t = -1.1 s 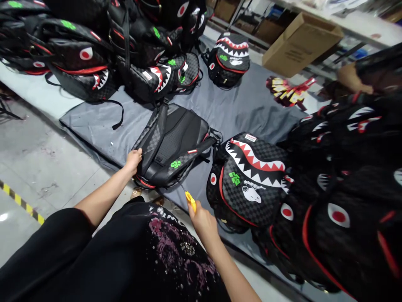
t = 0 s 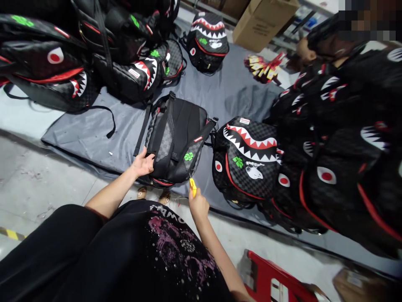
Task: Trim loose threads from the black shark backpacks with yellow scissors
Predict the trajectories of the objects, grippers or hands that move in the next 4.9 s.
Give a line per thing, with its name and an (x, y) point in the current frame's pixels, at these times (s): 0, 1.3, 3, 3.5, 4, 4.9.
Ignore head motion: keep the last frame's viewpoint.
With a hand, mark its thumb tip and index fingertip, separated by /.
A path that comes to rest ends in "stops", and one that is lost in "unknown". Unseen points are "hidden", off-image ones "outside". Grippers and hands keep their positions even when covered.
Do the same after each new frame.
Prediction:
yellow air blow gun: (193, 187) (175, 202) hidden hidden (204, 194) (218, 200)
black shark backpack: (176, 141) (177, 139) (188, 141) (217, 175) (196, 165) (193, 161)
left hand: (145, 148)/(154, 155) (167, 175)/(167, 155) (181, 147)/(184, 143) (223, 182)/(220, 181) (212, 154)/(205, 153) (212, 142)/(206, 144)
right hand: (191, 189)/(194, 192) (175, 208)/(178, 208) unknown

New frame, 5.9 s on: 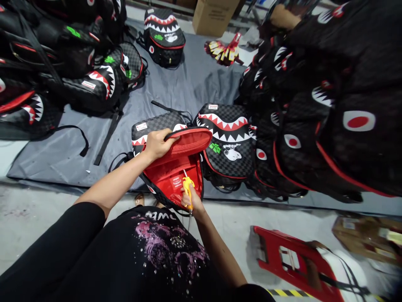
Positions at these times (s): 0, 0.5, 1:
yellow air blow gun: (188, 188) (204, 181) (224, 186)
right hand: (189, 181)/(181, 190) (207, 178)/(208, 187) (221, 187)/(227, 194)

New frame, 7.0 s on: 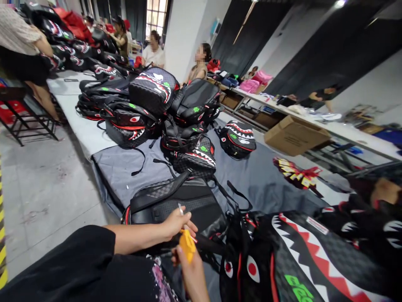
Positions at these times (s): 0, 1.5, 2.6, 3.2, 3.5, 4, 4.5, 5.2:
yellow air blow gun: (187, 244) (182, 227) (223, 265) (237, 286) (244, 286) outside (177, 276) hidden
black shark backpack: (176, 210) (179, 216) (178, 215) (183, 205) (184, 204) (185, 207) (189, 209) (200, 199)
left hand: (191, 210)/(186, 205) (146, 198)/(153, 207) (171, 268)/(179, 241) (176, 216)/(177, 221) (184, 226)/(184, 227) (156, 193)/(157, 194) (160, 194)/(163, 202) (168, 203)/(178, 219)
right hand: (180, 246)/(179, 238) (186, 223)/(188, 235) (226, 257)/(231, 274) (235, 287)/outside (237, 285)/outside outside (167, 281)/(166, 284) (150, 204)/(162, 198)

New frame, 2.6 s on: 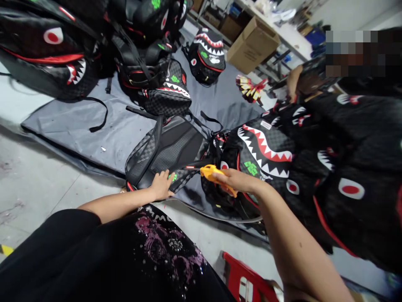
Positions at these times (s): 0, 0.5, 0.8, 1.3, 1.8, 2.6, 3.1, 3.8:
yellow air blow gun: (212, 174) (224, 181) (229, 179) (191, 203) (179, 193) hidden hidden (188, 195)
black shark backpack: (168, 155) (170, 145) (171, 144) (173, 145) (176, 146) (184, 134) (175, 145) (180, 148)
left hand: (175, 191)/(175, 172) (166, 156)/(168, 160) (175, 161)/(175, 161) (140, 145)/(141, 144) (144, 143)/(151, 149) (155, 149)/(169, 158) (151, 150)/(164, 164) (150, 149)/(166, 159)
right hand: (214, 168)/(218, 176) (224, 182)/(226, 193) (225, 181)/(223, 190) (191, 207)/(190, 210) (174, 199)/(173, 200) (139, 156)/(148, 147) unknown

